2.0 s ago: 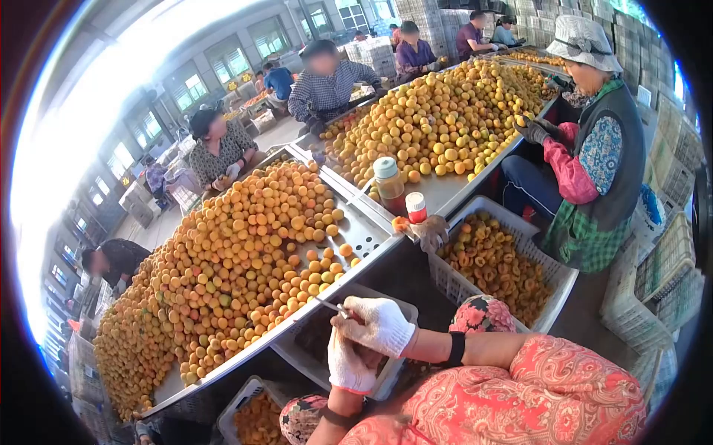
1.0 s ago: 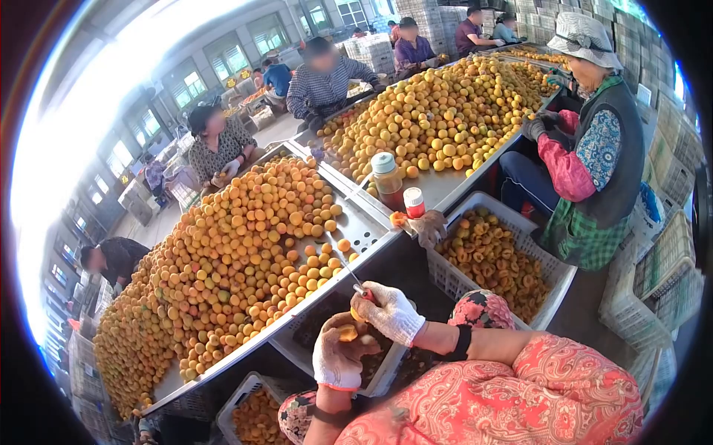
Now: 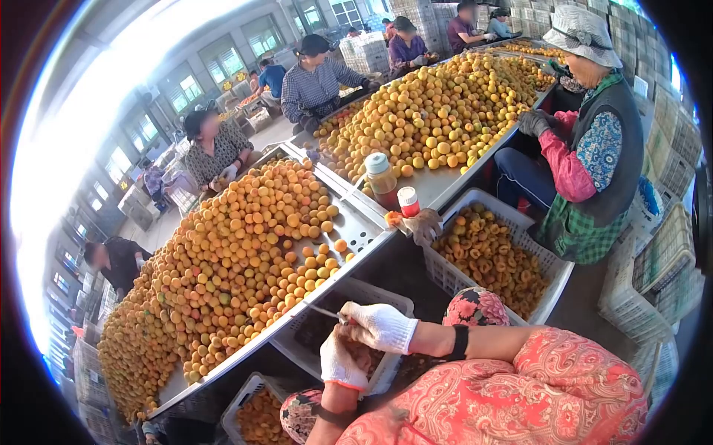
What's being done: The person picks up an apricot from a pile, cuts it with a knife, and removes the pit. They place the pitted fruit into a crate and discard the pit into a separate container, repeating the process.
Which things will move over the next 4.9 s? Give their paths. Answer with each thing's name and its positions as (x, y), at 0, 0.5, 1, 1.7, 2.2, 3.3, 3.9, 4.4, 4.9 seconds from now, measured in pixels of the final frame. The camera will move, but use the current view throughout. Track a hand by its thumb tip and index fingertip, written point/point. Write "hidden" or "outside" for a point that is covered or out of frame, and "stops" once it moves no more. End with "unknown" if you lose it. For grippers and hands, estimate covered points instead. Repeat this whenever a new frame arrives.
red-handled curved knife: (339, 317) (346, 334) (335, 313) (337, 335) (352, 328) (370, 294) (349, 322) (342, 343) (347, 353)
apricot: (350, 334) (354, 348) (342, 355) (280, 373) hidden hidden hidden hidden hidden
yellow apricot: hidden hidden hidden hidden hidden (296, 237) (318, 317) (316, 341) (315, 350)
left hand: (336, 323)/(350, 333) (342, 332)/(356, 333) (333, 335)/(339, 327) (276, 371)/(278, 361) (232, 331)/(230, 324) (294, 247)/(297, 231) (322, 331)/(311, 302) (329, 356)/(312, 325) (328, 364)/(307, 332)
right hand: (347, 324)/(345, 314) (354, 346)/(359, 336) (334, 329)/(339, 329) (346, 345)/(348, 338) (361, 336)/(364, 329) (374, 305)/(381, 301) (354, 333)/(364, 330) (348, 360)/(359, 353) (352, 371)/(362, 359)

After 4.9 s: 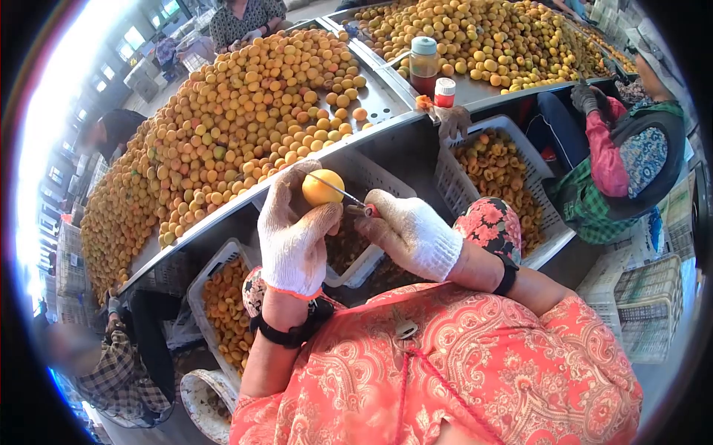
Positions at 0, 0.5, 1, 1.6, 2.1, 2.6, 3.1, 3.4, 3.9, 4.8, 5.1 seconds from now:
red-handled curved knife: (359, 204) (348, 200) (350, 190) (358, 184) (392, 134) (360, 158) (395, 133) (370, 145) (375, 144) (442, 119) (422, 130)
yellow apricot: (323, 188) (313, 164) (319, 162) (343, 166) (375, 165) (362, 174) (367, 178) (351, 178) (355, 193) (376, 196) (366, 185)
left hand: (335, 208)/(318, 165) (291, 165)/(320, 163) (296, 158)/(312, 145) (314, 157)/(347, 153) (378, 178)/(371, 147) (343, 170)/(371, 172) (344, 179)/(361, 164) (356, 190)/(350, 169) (356, 200)/(356, 165) (384, 203)/(381, 176) (366, 186)/(370, 172)
right hand: (359, 227)/(372, 218) (352, 219)/(365, 211) (351, 208)/(365, 200) (362, 202)/(373, 193) (383, 155)/(387, 143) (359, 178)/(370, 172) (386, 144)/(371, 163) (363, 159)/(353, 164) (359, 159)/(353, 170) (410, 99)/(409, 154) (420, 103)/(413, 130)

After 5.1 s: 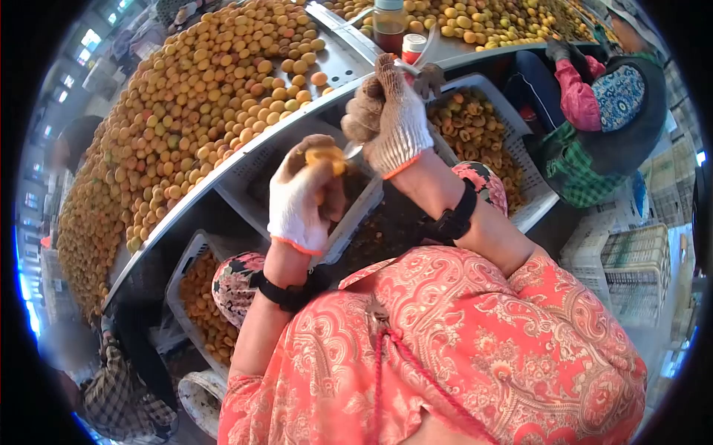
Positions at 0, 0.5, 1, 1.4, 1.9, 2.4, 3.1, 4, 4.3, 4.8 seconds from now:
red-handled curved knife: (390, 89) (283, 171) (325, 157) (341, 136) (385, 103) (331, 161) (308, 177) (309, 181) (314, 176) (333, 149)
yellow apricot: (325, 160) (240, 201) hidden hidden hidden hidden hidden hidden hidden hidden
orange apricot: (319, 79) (319, 79) (319, 79) (319, 79) (322, 66) (295, 142) (263, 164) (281, 162) (276, 154) (273, 168)
left hand: (324, 162)/(329, 144) (253, 210)/(237, 182) (132, 244)/(131, 237) (293, 94)/(298, 77) (324, 74)/(329, 61) (304, 159)/(294, 128) (277, 172)/(259, 147) (268, 152)/(280, 141) (282, 157)/(287, 146) (264, 165)/(275, 154)
right hand: (385, 57)/(379, 89) (276, 197)/(290, 208) (322, 175)/(330, 175) (338, 149)/(346, 158) (378, 111)/(377, 118) (333, 178)/(343, 181) (306, 197)/(321, 199) (311, 197)/(324, 188) (315, 192)/(327, 182) (313, 178)/(342, 172)

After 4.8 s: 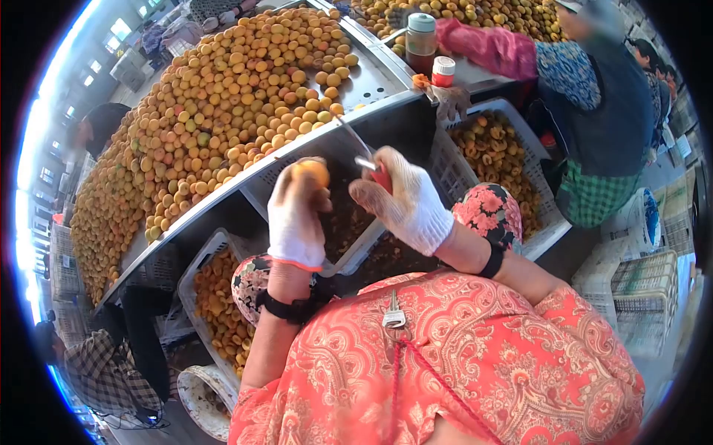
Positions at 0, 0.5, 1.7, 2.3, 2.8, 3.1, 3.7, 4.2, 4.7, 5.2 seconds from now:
red-handled curved knife: (370, 161) (348, 158) (350, 157) (327, 164) (357, 169) (345, 179) (361, 151) (386, 140) (401, 127) (363, 165)
orange apricot: (311, 174) (344, 183) (342, 219) (332, 217) (176, 299) (187, 316) hidden hidden hidden hidden
apricot: hidden hidden hidden hidden hidden hidden hidden (313, 90) (322, 82) (328, 140)
left hand: (303, 170)/(313, 161) (325, 181)/(338, 170) (318, 180)/(344, 184) (308, 183)/(333, 199) (176, 299)/(177, 298) (186, 316)/(185, 313) (188, 167)/(189, 161) (307, 88)/(313, 78) (323, 82)/(323, 73) (335, 155)/(320, 120)
right hand: (350, 186)/(376, 183) (335, 185)/(352, 182) (341, 180)/(338, 172) (330, 195)/(334, 182) (352, 186)/(353, 189) (341, 197)/(343, 196) (358, 168)/(360, 175) (383, 152)/(388, 159) (397, 140)/(400, 148) (360, 180)/(369, 188)

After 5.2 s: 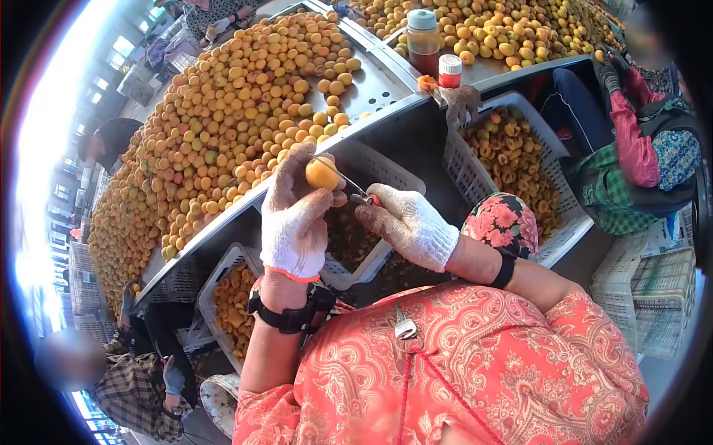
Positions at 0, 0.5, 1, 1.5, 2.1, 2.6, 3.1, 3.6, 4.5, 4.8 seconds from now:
red-handled curved knife: (363, 194) (357, 201) (358, 201) (357, 205) (358, 190) (357, 189) (359, 188) (361, 189) (356, 161) (334, 172)
apricot: (322, 172) (314, 180) (310, 177) (309, 182) (326, 167) (341, 168) (342, 164) (335, 166) (351, 196) (339, 205)
left hand: (330, 190)/(313, 149) (319, 196)/(305, 157) (320, 188)/(310, 157) (317, 190)/(306, 162) (321, 171)/(326, 153) (319, 167)/(349, 165) (319, 162)/(350, 162) (318, 163)/(349, 154) (356, 202)/(361, 173) (339, 215)/(328, 171)
right hand: (360, 212)/(372, 216) (356, 222)/(369, 225) (356, 221)/(371, 224) (353, 228)/(367, 224) (357, 210)/(368, 212) (360, 209)/(362, 203) (362, 204)/(372, 196) (363, 206)/(365, 194) (349, 177)/(358, 176) (332, 189)/(348, 199)

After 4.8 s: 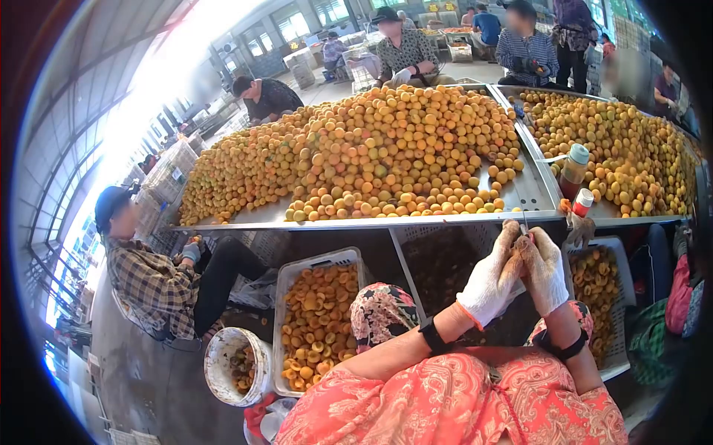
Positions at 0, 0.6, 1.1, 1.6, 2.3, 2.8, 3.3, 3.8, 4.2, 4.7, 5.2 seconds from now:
red-handled curved knife: (527, 230) (505, 246) (547, 223) (526, 232) (497, 256) (486, 254) (486, 250) (497, 265) (507, 253) (520, 252) (507, 243)
apricot: (517, 251) (514, 253) (512, 254) (507, 259) hidden hidden (485, 265) (435, 268) (399, 268) (357, 268) hidden
left hand: (515, 257)/(516, 230) (501, 245)/(513, 258) (495, 239)/(508, 248) (511, 265)/(506, 267) (489, 253)/(502, 260) (468, 249)/(491, 268) (474, 252)/(482, 265) (494, 280)/(493, 274) (495, 261)/(503, 273) (358, 268)/(364, 259) (291, 226)/(292, 224)
right hand: (523, 239)/(524, 250) (493, 257)/(508, 256) (531, 235)/(527, 239) (517, 246)/(513, 253) (496, 276)/(491, 257) (486, 273)/(488, 264) (483, 275)/(487, 264) (496, 282)/(495, 263) (497, 268)/(497, 268) (508, 266)/(508, 269) (500, 250)/(495, 258)

